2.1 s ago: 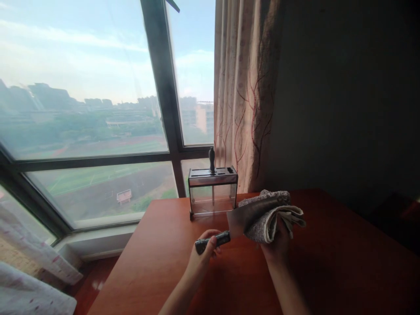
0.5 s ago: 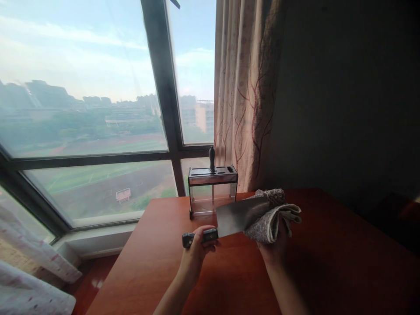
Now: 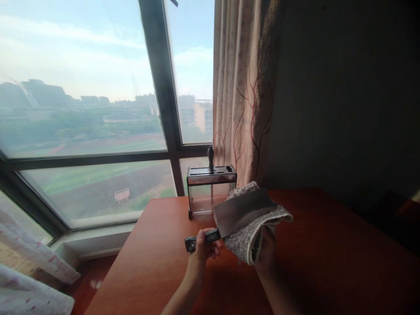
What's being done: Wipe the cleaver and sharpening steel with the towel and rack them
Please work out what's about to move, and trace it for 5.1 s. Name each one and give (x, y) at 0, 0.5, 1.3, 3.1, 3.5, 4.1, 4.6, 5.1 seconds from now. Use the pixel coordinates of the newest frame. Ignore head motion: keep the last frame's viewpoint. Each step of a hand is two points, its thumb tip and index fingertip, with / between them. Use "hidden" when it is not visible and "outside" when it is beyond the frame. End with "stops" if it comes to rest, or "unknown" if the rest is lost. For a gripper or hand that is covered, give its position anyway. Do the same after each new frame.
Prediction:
steel cleaver with black handle: (233, 216) (235, 213) (210, 211) (221, 213) (224, 213) (227, 214) (232, 213) (239, 214)
grey patterned folded towel: (253, 233) (249, 224) hidden (269, 213) (274, 223) (260, 229) (247, 235) (251, 227)
left hand: (204, 230)/(216, 234) (212, 232)/(214, 223) (185, 220)/(192, 220) (194, 224)/(203, 223) (190, 224)/(202, 223) (194, 226)/(203, 226) (203, 230)/(210, 226) (217, 238)/(220, 228)
right hand: (262, 226)/(257, 222) (252, 218)/(250, 212) unknown

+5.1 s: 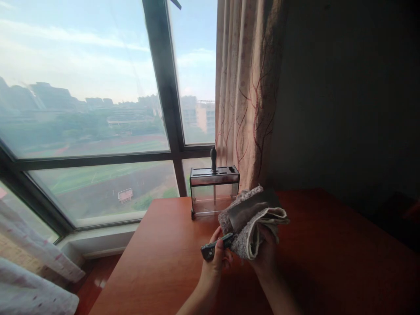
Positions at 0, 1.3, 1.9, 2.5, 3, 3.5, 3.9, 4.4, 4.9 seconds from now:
steel cleaver with black handle: (241, 214) (247, 216) (244, 211) (237, 210) (235, 207) (214, 210) (206, 209) (207, 212) (210, 228)
grey patterned folded towel: (255, 227) (266, 222) (244, 228) (234, 231) (230, 226) (201, 226) (183, 224) (181, 224) (190, 235)
left hand: (220, 239)/(223, 228) (226, 241)/(224, 225) (221, 239)/(217, 222) (208, 231)/(204, 215) (204, 242)/(207, 222) (194, 226)/(194, 216) (176, 223)/(175, 210) (174, 223)/(174, 212) (186, 225)/(189, 220)
right hand: (258, 223)/(257, 221) (269, 217)/(264, 215) (241, 227)/(238, 222) (251, 229)/(252, 218) (252, 220)/(252, 213) unknown

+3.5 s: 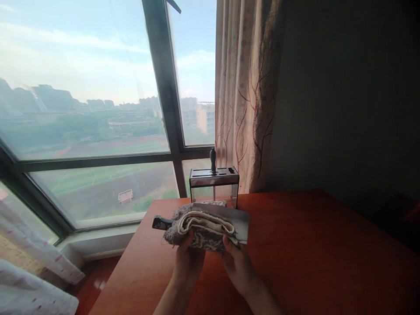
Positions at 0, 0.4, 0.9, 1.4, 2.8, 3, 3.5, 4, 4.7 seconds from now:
steel cleaver with black handle: (213, 211) (205, 210) (206, 213) (209, 229) (203, 244) (201, 244) (205, 238) (200, 232) (204, 241)
grey patterned folded towel: (199, 227) (182, 225) (180, 225) (189, 236) (171, 236) (170, 234) (175, 231) (166, 232) (174, 230)
left hand: (193, 228)/(193, 217) (175, 224)/(174, 211) (173, 225)/(173, 213) (185, 227)/(188, 221) (167, 223)/(169, 220) (165, 223)/(168, 222) (165, 221)/(170, 217) (144, 225)/(162, 210) (169, 222)/(173, 216)

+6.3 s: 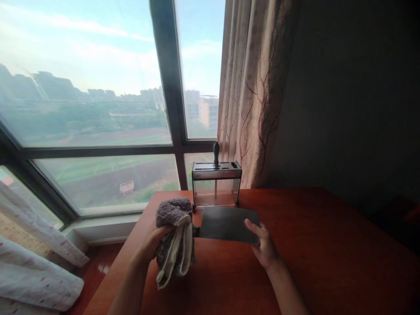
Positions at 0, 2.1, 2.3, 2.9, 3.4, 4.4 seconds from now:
steel cleaver with black handle: (217, 224) (204, 225) (207, 227) (201, 240) (203, 235) (197, 233)
grey patterned folded towel: (175, 237) (157, 221) (169, 218) (168, 220) (166, 221) (157, 221)
left hand: (175, 226)/(176, 217) (150, 212)/(161, 204) (162, 210)/(165, 206) (168, 212)/(168, 210) (162, 212)/(166, 211) (150, 213)/(153, 207)
right hand: (247, 221)/(244, 220) (228, 230)/(224, 236) (222, 236)/(221, 244) (210, 259)/(219, 271) (213, 252)/(213, 261) (216, 244)/(213, 254)

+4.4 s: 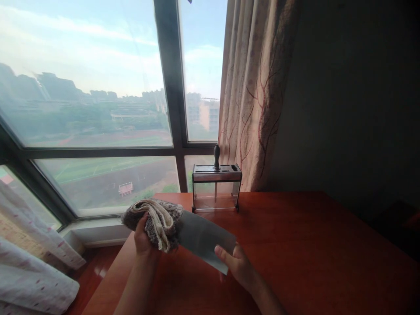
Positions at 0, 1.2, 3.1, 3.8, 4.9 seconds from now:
steel cleaver with black handle: (197, 235) (209, 228) (202, 238) (198, 246) (200, 249)
grey patterned folded towel: (156, 223) (165, 228) (167, 223) (169, 224) (182, 225)
left hand: (149, 215)/(153, 209) (160, 219)/(161, 215) (166, 215)/(168, 209) (164, 214)/(169, 206) (181, 218)/(184, 215)
right hand: (215, 247)/(212, 257) (233, 230)/(230, 230) (214, 246)/(209, 247) (207, 265)/(212, 280) (212, 262)/(214, 275)

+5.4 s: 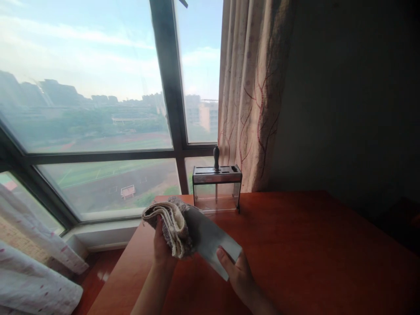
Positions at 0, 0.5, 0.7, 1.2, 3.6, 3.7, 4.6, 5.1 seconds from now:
steel cleaver with black handle: (205, 235) (203, 232) (209, 231) (220, 225) (214, 233) (218, 229) (210, 237) (199, 203)
grey patterned folded towel: (172, 226) (160, 225) (177, 224) (204, 240) (196, 235) (202, 239) (189, 234) (203, 240)
left hand: (164, 219)/(171, 210) (151, 219)/(157, 208) (171, 217)/(176, 207) (202, 226)/(205, 221) (189, 220)/(196, 219) (196, 223)/(202, 221) (180, 221)/(187, 218) (197, 223)/(205, 223)
right hand: (220, 251)/(217, 249) (229, 242)/(223, 237) (225, 244)/(221, 240) (223, 245)/(217, 249) (214, 259)/(216, 274) (217, 255)/(217, 270) (214, 252)/(217, 280) (216, 250)/(217, 273)

